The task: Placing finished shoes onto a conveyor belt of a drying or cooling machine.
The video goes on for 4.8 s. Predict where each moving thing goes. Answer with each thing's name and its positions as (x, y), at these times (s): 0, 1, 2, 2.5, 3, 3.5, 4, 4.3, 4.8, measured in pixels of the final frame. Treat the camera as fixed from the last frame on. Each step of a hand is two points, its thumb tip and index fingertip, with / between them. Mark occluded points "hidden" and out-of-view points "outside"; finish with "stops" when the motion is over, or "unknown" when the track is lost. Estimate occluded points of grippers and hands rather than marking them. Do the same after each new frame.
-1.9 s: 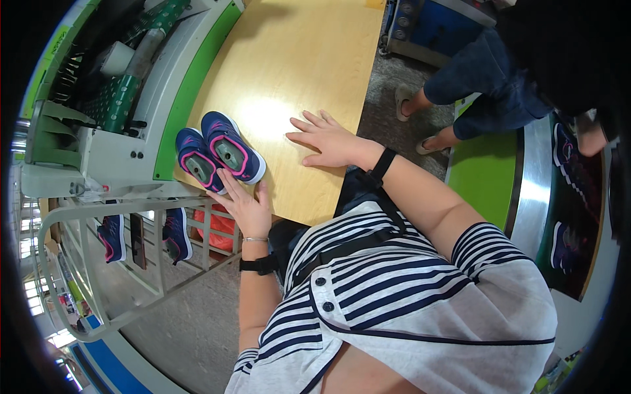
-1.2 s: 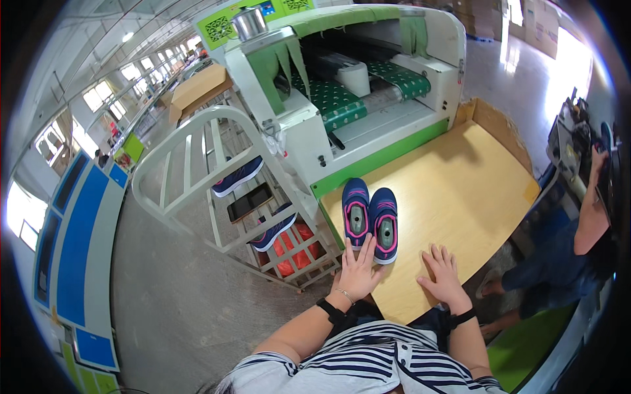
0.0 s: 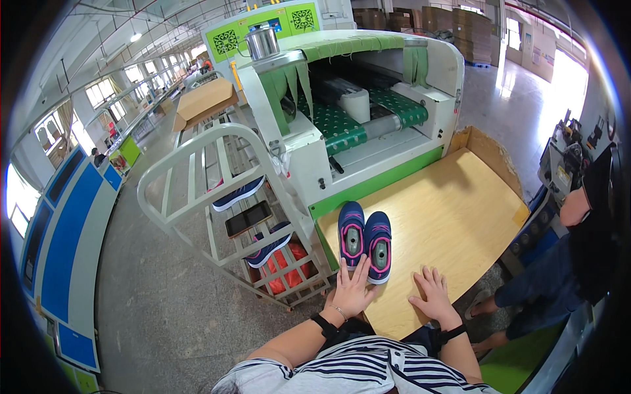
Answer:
navy and pink sneaker: (378, 246) (378, 246) (378, 246) (378, 246) (378, 246) (378, 246) (382, 235) (381, 240) (363, 131)
navy and pink sneaker: hidden (450, 171) (450, 171) (450, 171) (447, 170) (427, 242) (423, 253) (422, 251) (426, 113)

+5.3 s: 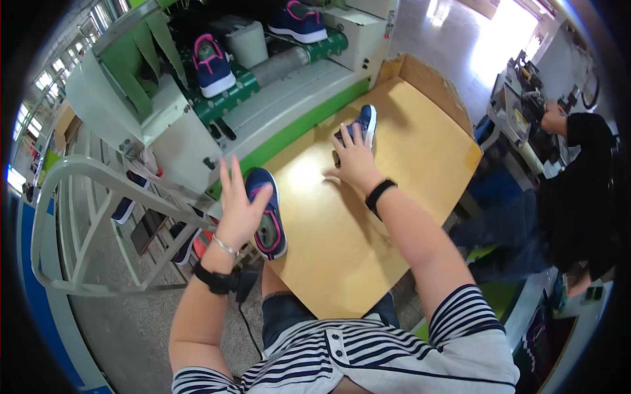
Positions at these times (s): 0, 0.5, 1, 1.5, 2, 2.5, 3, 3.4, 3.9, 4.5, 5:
navy and pink sneaker: (266, 215) (284, 219) (305, 236) (227, 104) (225, 84) (219, 80) (201, 65) stops
navy and pink sneaker: (359, 130) (371, 212) (358, 235) (355, 229) (373, 198) (309, 24) (295, 21) stops
navy and pink sneaker: hidden hidden (404, 133) (404, 133) (404, 133) (404, 133) (388, 150) (315, 237) (299, 240) (291, 221) (292, 223)
navy and pink sneaker: hidden hidden hidden hidden hidden hidden hidden hidden (424, 162) (404, 176) (379, 217)
left hand: (267, 189)/(231, 158) (302, 238)/(266, 206) (319, 248)/(287, 215) (235, 103)/(187, 72) (244, 74)/(194, 62) (225, 61)/(183, 58) (232, 62)/(180, 54) (276, 213)/(265, 198) (319, 249)/(275, 222) (305, 233)/(271, 198) (312, 235)/(270, 199)
right hand: (327, 167)/(332, 129) (368, 233)/(385, 206) (353, 258)/(372, 229) (354, 259)/(373, 230) (390, 202)/(396, 189) (319, 36)/(343, 19) (382, 164)/(400, 142) (315, 260)/(327, 214) (320, 291)/(315, 249) (365, 171)/(377, 154) (391, 225)/(410, 204)

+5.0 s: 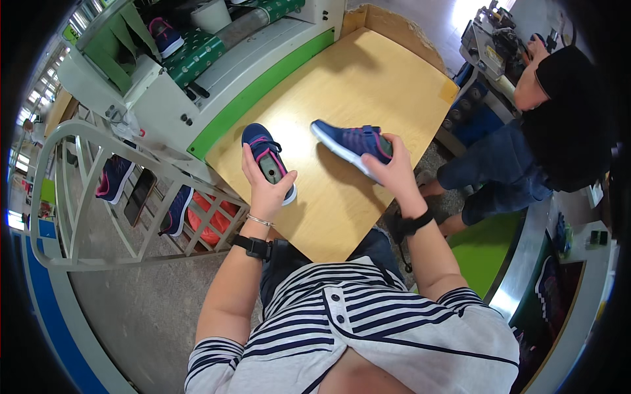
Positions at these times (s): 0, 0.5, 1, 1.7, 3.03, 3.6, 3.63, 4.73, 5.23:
navy and pink sneaker: (267, 161) (236, 109) (182, 36) (163, 36) stops
navy and pink sneaker: (353, 146) (326, 169) (324, 168) outside hidden hidden hidden hidden hidden
navy and pink sneaker: hidden hidden hidden (303, 87) (292, 197) (292, 198) (292, 197) (291, 196) (291, 203)
left hand: (291, 174)/(246, 146) (232, 111)/(210, 85) (207, 22)/(162, 32) (290, 178)/(254, 150) (268, 161)/(258, 147) (268, 164)/(263, 153) (267, 163)/(264, 153) (263, 154)/(267, 157) (256, 158)/(267, 158)
right hand: (369, 156)/(385, 135) (339, 198)/(347, 161) (339, 196)/(349, 162) (270, 8)/outside (306, 237)/(309, 182) (308, 238)/(308, 185) (308, 238)/(309, 185) (309, 239)/(310, 185) (291, 189)/(306, 145)

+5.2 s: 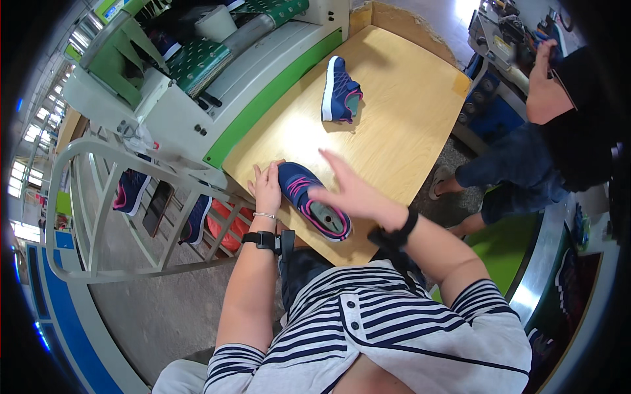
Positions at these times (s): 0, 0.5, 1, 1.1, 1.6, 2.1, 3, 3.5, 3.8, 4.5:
navy and pink sneaker: (314, 201) (314, 201) (314, 201) (314, 201) (314, 201) (314, 201) (314, 201) (306, 198) (326, 154) outside
navy and pink sneaker: (340, 91) (338, 104) (333, 177) (328, 180) (297, 211) (291, 220) (308, 164) (185, 50) (180, 42) (180, 42)
right hand: (310, 194)/(323, 148) (338, 127)/(358, 92) (344, 189)/(362, 141) (335, 186)/(346, 144) (343, 216)/(351, 162) (341, 232)/(348, 178) (343, 172)/(352, 126) (320, 237)/(321, 183) (350, 152)/(351, 123) (290, 98)/(298, 62)

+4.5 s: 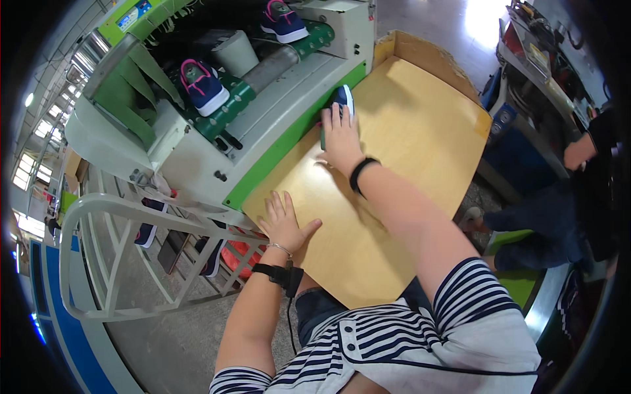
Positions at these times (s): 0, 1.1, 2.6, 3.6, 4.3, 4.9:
navy and pink sneaker: (340, 110) (318, 228) (289, 213) (287, 213) (288, 219) (289, 224)
navy and pink sneaker: hidden (431, 129) (330, 230) (327, 216) (332, 224) (326, 210)
navy and pink sneaker: hidden hidden hidden (430, 98) (430, 98) (378, 143)
left hand: (320, 224)/(284, 193) (336, 248)/(302, 212) (307, 224)/(276, 202) (304, 224)/(275, 203) (301, 232)/(272, 207) (359, 251)/(361, 227)
right hand: (313, 139)/(322, 100) (362, 123)/(376, 102) (318, 212)/(320, 208) (315, 235)/(309, 228) (319, 166)/(313, 149) (361, 131)/(391, 110)

